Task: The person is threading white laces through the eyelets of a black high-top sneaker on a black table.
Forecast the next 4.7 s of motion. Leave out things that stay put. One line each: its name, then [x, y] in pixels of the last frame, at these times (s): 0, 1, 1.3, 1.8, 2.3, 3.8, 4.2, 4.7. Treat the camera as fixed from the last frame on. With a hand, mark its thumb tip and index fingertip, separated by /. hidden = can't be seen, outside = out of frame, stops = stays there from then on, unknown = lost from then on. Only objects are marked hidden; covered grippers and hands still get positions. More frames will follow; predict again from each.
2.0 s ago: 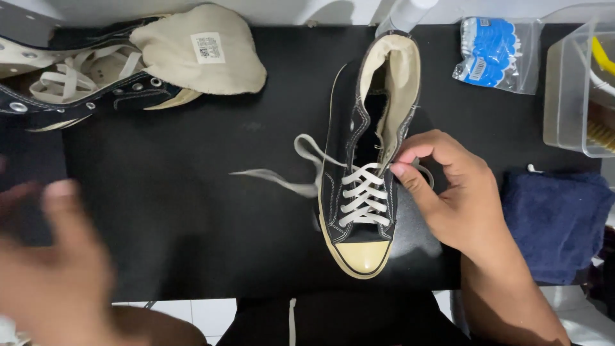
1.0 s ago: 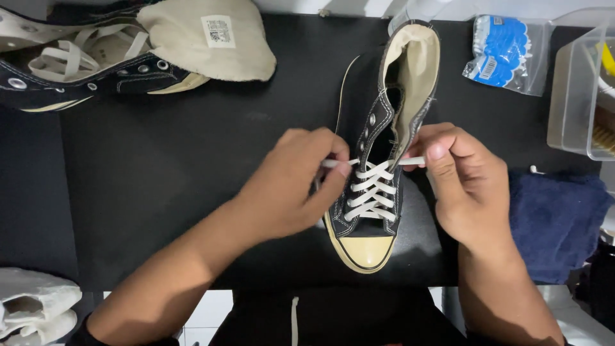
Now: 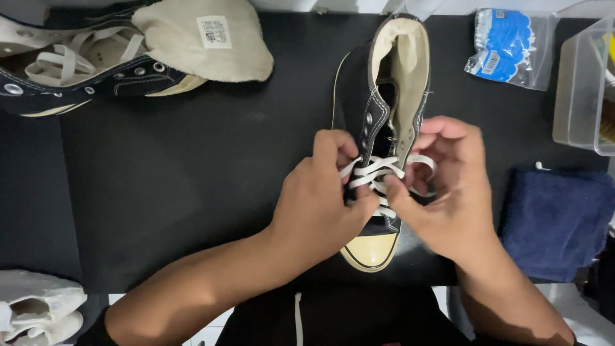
left hand: [362, 190]/[350, 157] [359, 192]/[343, 164] [322, 141]/[308, 158] [369, 186]/[357, 122] [349, 184]/[350, 136] [355, 181]/[341, 168] [342, 158]/[347, 150] [349, 169]/[340, 144]
right hand: [387, 178]/[423, 134] [402, 181]/[407, 151] [430, 159]/[431, 173] [388, 177]/[418, 143] [407, 175]/[435, 139] [420, 174]/[410, 174] [415, 165]/[415, 160] [431, 160]/[430, 150]

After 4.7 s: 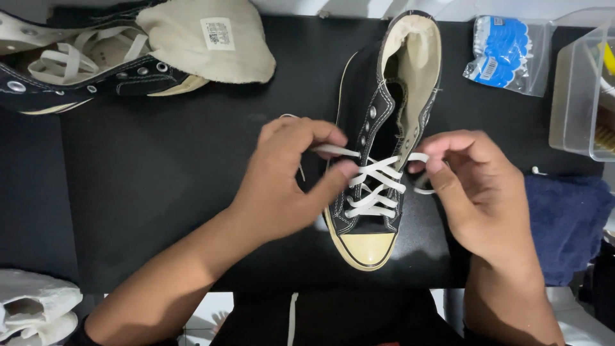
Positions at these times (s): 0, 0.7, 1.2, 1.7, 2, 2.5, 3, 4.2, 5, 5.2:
white shoelace: [375, 181] [375, 179] [378, 180] [389, 178] [383, 178] [379, 180] stops
left hand: [351, 170]/[342, 145] [356, 187]/[350, 134] [350, 189]/[350, 155] [374, 169]/[375, 186] [379, 194]/[349, 172] [353, 192]/[356, 143] [324, 140]/[316, 152] [351, 185]/[354, 138] [346, 160]/[341, 150] [337, 146]/[339, 150]
right hand: [432, 162]/[431, 152] [383, 190]/[429, 121] [400, 192]/[432, 135] [398, 189]/[429, 144] [396, 191]/[427, 143] [401, 191]/[426, 142] [453, 153]/[449, 163] [404, 188]/[430, 144] [416, 170]/[418, 166] [431, 157]/[427, 165]

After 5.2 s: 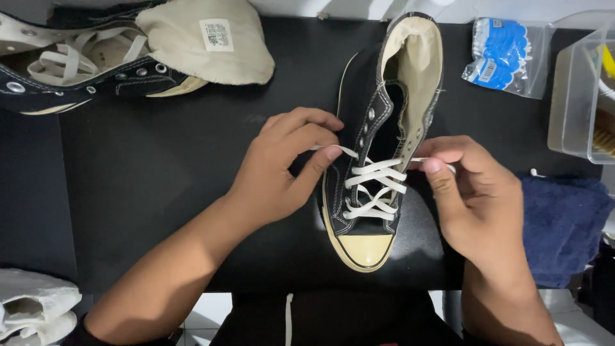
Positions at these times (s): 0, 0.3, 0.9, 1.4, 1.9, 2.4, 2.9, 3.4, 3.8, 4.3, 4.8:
left hand: [334, 149]/[337, 152] [328, 145]/[334, 148] [333, 149]/[332, 144] [366, 174]/[353, 164] [363, 166]/[355, 168] [357, 170]/[356, 153] [340, 157]/[342, 159] [352, 173]/[342, 141] [351, 170]/[348, 165] [362, 196]/[347, 164] [354, 192]/[349, 156]
right hand: [428, 160]/[424, 168] [438, 157]/[434, 163] [436, 151]/[436, 149] [397, 178]/[402, 169] [421, 173]/[414, 168] [426, 167]/[421, 150] [413, 163]/[412, 162] [418, 166]/[423, 144] [409, 166]/[412, 165] [378, 202]/[411, 152] [394, 194]/[408, 160]

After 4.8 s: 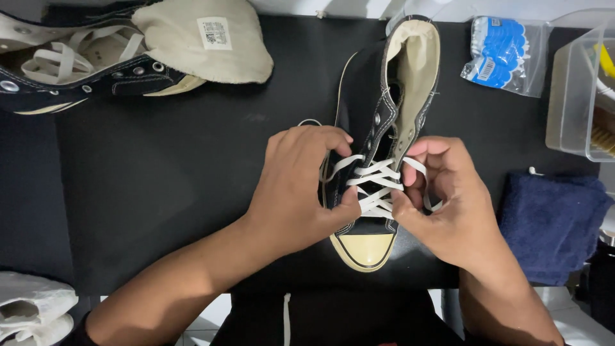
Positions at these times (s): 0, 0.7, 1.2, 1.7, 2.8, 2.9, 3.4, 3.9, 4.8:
left hand: [353, 191]/[347, 154] [356, 191]/[351, 148] [355, 190]/[353, 147] [357, 194]/[355, 149] [343, 156]/[360, 106] [340, 153]/[357, 109] [371, 200]/[340, 141] [354, 197]/[358, 158] [318, 132]/[314, 151]
right hand: [393, 193]/[407, 158] [408, 157]/[411, 157] [401, 159]/[399, 166] [408, 163]/[407, 159] [416, 150]/[423, 141] [415, 148]/[424, 141] [387, 196]/[412, 148] [392, 190]/[447, 129] [451, 140]/[441, 162]

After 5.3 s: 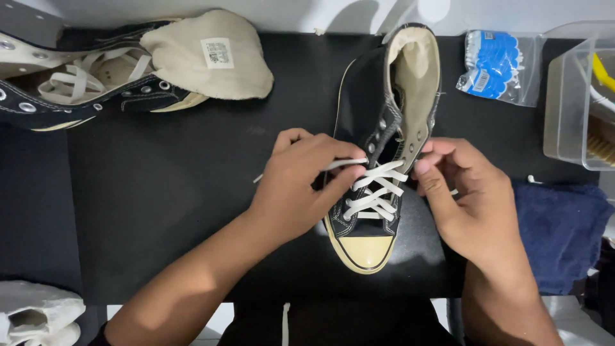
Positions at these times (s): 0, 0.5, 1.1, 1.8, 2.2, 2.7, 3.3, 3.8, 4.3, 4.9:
left hand: [360, 169]/[361, 161] [353, 161]/[354, 156] [371, 190]/[362, 136] [366, 187]/[360, 133] [351, 190]/[344, 147] [347, 171]/[343, 138] [337, 149]/[337, 156] [341, 151]/[338, 160] [348, 160]/[352, 153] [346, 155]/[351, 160]
right hand: [421, 167]/[422, 157] [422, 167]/[412, 166] [396, 181]/[413, 161] [385, 174]/[419, 149] [403, 171]/[435, 145] [435, 153]/[423, 149] [425, 152]/[424, 167] [423, 155]/[421, 166] [422, 157]/[417, 158] [421, 160]/[414, 163]

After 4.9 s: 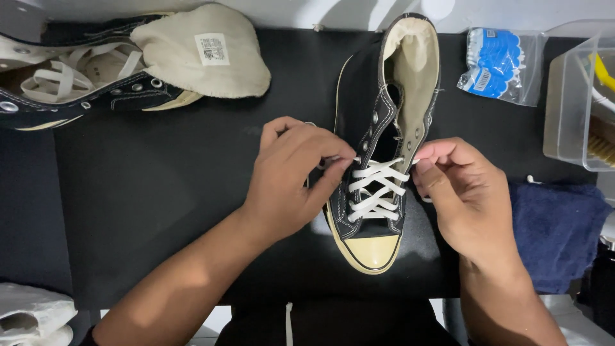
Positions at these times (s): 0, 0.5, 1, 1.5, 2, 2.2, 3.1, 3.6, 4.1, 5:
white shoelace: [378, 185] [377, 184] [378, 183] [377, 183] [376, 184] [387, 189] [394, 187] [374, 186] stops
left hand: [347, 155]/[352, 160] [350, 158]/[344, 164] [363, 179]/[353, 156] [350, 162]/[354, 156] [354, 167]/[349, 151] [387, 155]/[389, 160] [408, 139]/[388, 172] [359, 116]/[348, 155] [342, 145]/[342, 169] [339, 145]/[331, 104]
right hand: [422, 160]/[415, 163] [418, 161]/[414, 165] [420, 159]/[413, 164] [413, 164]/[410, 169] [408, 165]/[417, 155] [417, 161]/[412, 157] [414, 160]/[412, 160] [402, 167]/[398, 149] [390, 170]/[390, 149] [405, 186]/[432, 153]

